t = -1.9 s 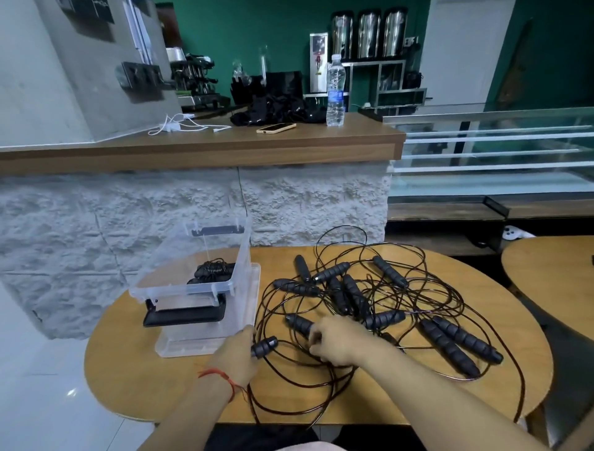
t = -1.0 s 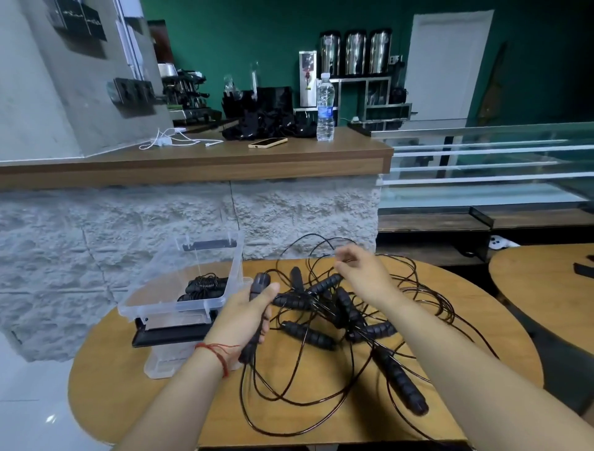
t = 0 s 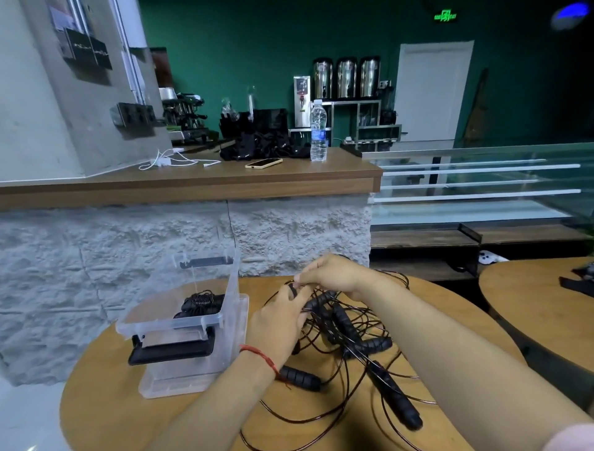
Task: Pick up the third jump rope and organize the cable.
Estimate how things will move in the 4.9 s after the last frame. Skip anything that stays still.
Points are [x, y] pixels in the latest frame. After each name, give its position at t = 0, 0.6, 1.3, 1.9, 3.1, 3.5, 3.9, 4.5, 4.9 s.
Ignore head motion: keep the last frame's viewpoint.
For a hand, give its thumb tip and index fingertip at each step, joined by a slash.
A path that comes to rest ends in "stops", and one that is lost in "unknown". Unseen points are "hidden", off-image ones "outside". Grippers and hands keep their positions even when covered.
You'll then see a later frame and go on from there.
black jump rope with foam handles: [299, 378] [289, 385] [284, 384] [297, 360] [236, 253] [257, 284] [301, 294] [224, 241] [255, 290]
black jump rope with foam handles: [295, 321] [264, 343] stops
left hand: [307, 308]/[309, 285] [264, 284]/[261, 277] [264, 327]/[277, 309] [241, 296]/[253, 286] [225, 210]/[222, 220] [268, 237]/[267, 247] [309, 237]/[313, 249] [214, 192]/[227, 190] [269, 234]/[257, 242]
right hand: [296, 278]/[295, 285] [331, 332]/[317, 335] [314, 393]/[314, 375] [304, 331]/[301, 323] [349, 302]/[360, 312] [338, 268]/[345, 287] [303, 246]/[311, 263] [341, 299]/[350, 318] [319, 234]/[318, 250]

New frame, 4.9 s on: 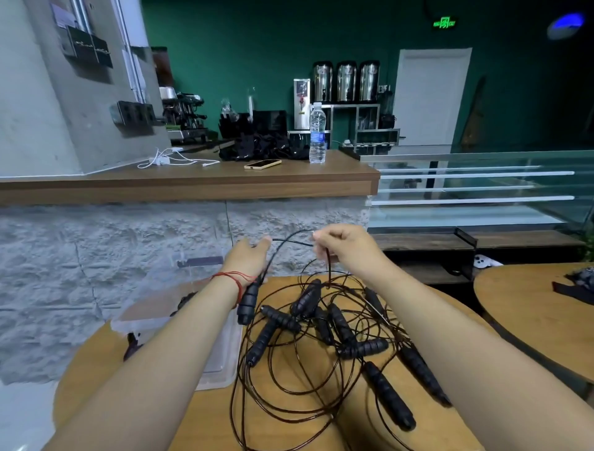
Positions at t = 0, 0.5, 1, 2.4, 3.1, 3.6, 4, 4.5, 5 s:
black jump rope with foam handles: [252, 290] [271, 269] [237, 234] [273, 274] [237, 226] [271, 282] [271, 252] [227, 208] [266, 286]
left hand: [267, 234]/[255, 243] [270, 204]/[294, 211] [224, 182]/[232, 174] [306, 205]/[305, 232] [250, 150]/[255, 177] [311, 219]/[315, 239] [278, 195]/[284, 200] [206, 141]/[211, 151] [319, 232]/[306, 260]
right hand: [317, 235]/[316, 251] [296, 215]/[296, 228] [321, 260]/[336, 272] [319, 231]/[303, 240] [316, 272]/[315, 289] [303, 228]/[305, 243] [309, 259]/[322, 274] [342, 296]/[349, 310] [313, 256]/[322, 278]

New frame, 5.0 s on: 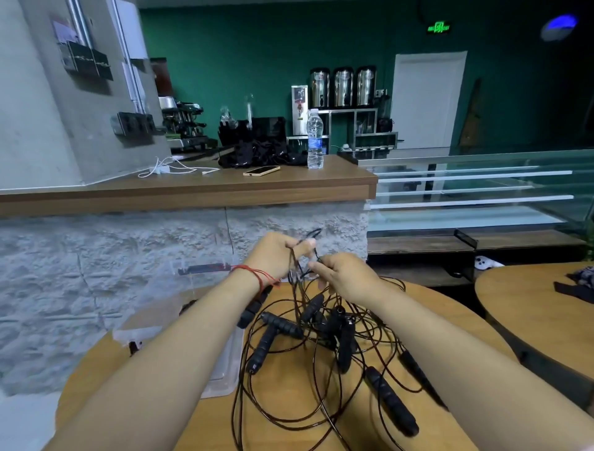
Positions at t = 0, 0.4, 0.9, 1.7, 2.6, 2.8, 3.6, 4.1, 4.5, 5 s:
black jump rope with foam handles: [265, 293] [274, 279] [220, 217] [291, 290] [299, 283] [288, 258] [246, 224] [267, 230] [289, 253] [314, 282]
left hand: [315, 237]/[303, 266] [298, 209]/[304, 227] [207, 139]/[219, 159] [311, 246]/[306, 272] [298, 235]/[304, 241] [285, 205]/[289, 205] [242, 165]/[246, 169] [276, 167]/[281, 171] [300, 220]/[291, 208] [316, 218]/[322, 214]
right hand: [310, 261]/[321, 283] [314, 271]/[327, 289] [340, 300]/[355, 316] [305, 262]/[319, 285] [308, 264]/[322, 279] [313, 266]/[326, 284] [322, 315]/[329, 310] [296, 323]/[303, 278] [315, 303]/[313, 315] [325, 253]/[303, 274]

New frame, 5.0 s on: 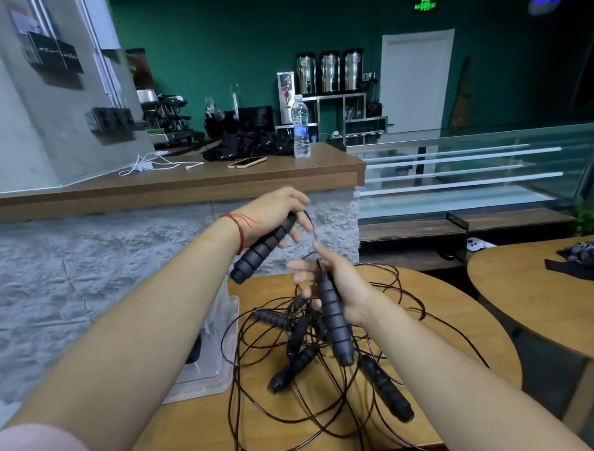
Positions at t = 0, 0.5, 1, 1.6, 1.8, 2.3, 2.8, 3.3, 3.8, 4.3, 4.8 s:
black jump rope with foam handles: [302, 274] [314, 242] [259, 240] [238, 235] [290, 244] [311, 238] [158, 236] [231, 230] [286, 235] [294, 256] [309, 274]
left hand: [300, 208]/[306, 204] [321, 258]/[307, 232] [255, 263]/[252, 251] [257, 236]/[255, 225] [314, 254]/[312, 239] [318, 272]/[314, 252] [168, 228]/[154, 231] [252, 240]/[239, 238] [304, 236]/[293, 238] [308, 261]/[301, 247] [312, 287]/[307, 263]
right hand: [311, 244]/[290, 267] [330, 208]/[312, 215] [362, 204]/[353, 212] [351, 216]/[339, 216] [335, 213]/[323, 213] [331, 219]/[326, 221] [380, 224]/[378, 224] [384, 237]/[374, 239] [405, 226]/[401, 234] [349, 251]/[343, 243] [314, 257]/[309, 259]

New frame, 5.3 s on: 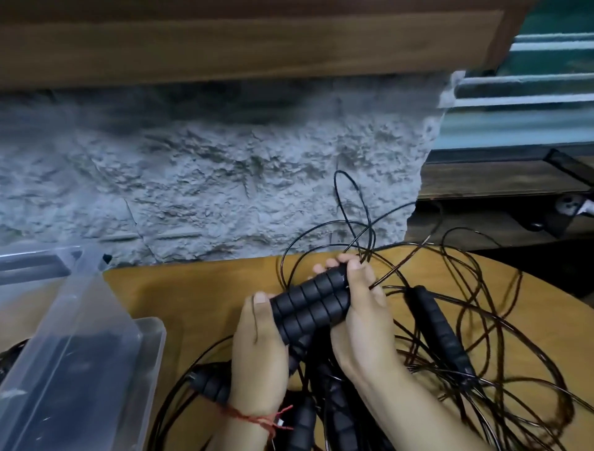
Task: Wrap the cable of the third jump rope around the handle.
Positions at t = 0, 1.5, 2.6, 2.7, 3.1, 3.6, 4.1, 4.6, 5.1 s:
black jump rope with foam handles: [312, 303] [345, 288] [304, 289] [308, 286] [312, 289] [310, 290] [309, 289] [298, 283] [279, 268]
left hand: [256, 289]/[285, 304] [325, 322]/[327, 270] [284, 304]/[283, 293] [288, 300]/[287, 290] [295, 308]/[294, 279] [293, 311]/[288, 281] [297, 310]/[287, 280] [284, 300]/[280, 301] [304, 282]/[314, 276]
right hand: [352, 261]/[337, 261] [385, 251]/[370, 257] [323, 277]/[316, 255] [319, 282]/[330, 252] [303, 311]/[323, 254] [302, 312]/[316, 261] [302, 311]/[314, 262] [341, 273]/[334, 260] [320, 282]/[316, 290]

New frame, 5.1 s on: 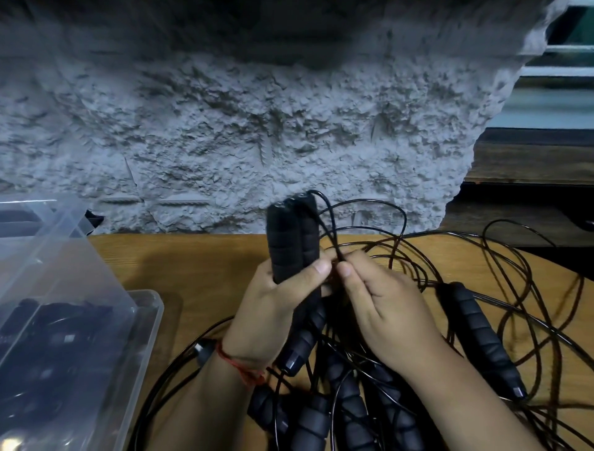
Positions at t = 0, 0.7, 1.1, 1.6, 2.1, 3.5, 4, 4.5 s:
black jump rope with foam handles: [294, 246] [279, 256] [261, 252] [254, 251] [312, 262] [238, 246] [269, 243] [286, 246]
left hand: [325, 266]/[337, 260] [309, 249]/[324, 243] [289, 234]/[305, 233] [280, 239]/[290, 235] [336, 305]/[346, 284] [262, 236]/[263, 241] [287, 239]/[286, 235] [310, 243]/[280, 204]
right hand: [344, 268]/[337, 276] [321, 287]/[345, 319] [323, 287]/[343, 318] [324, 291]/[331, 300] [330, 264]/[334, 247] [330, 280]/[339, 284] [331, 274]/[343, 277] [371, 250]/[378, 255]

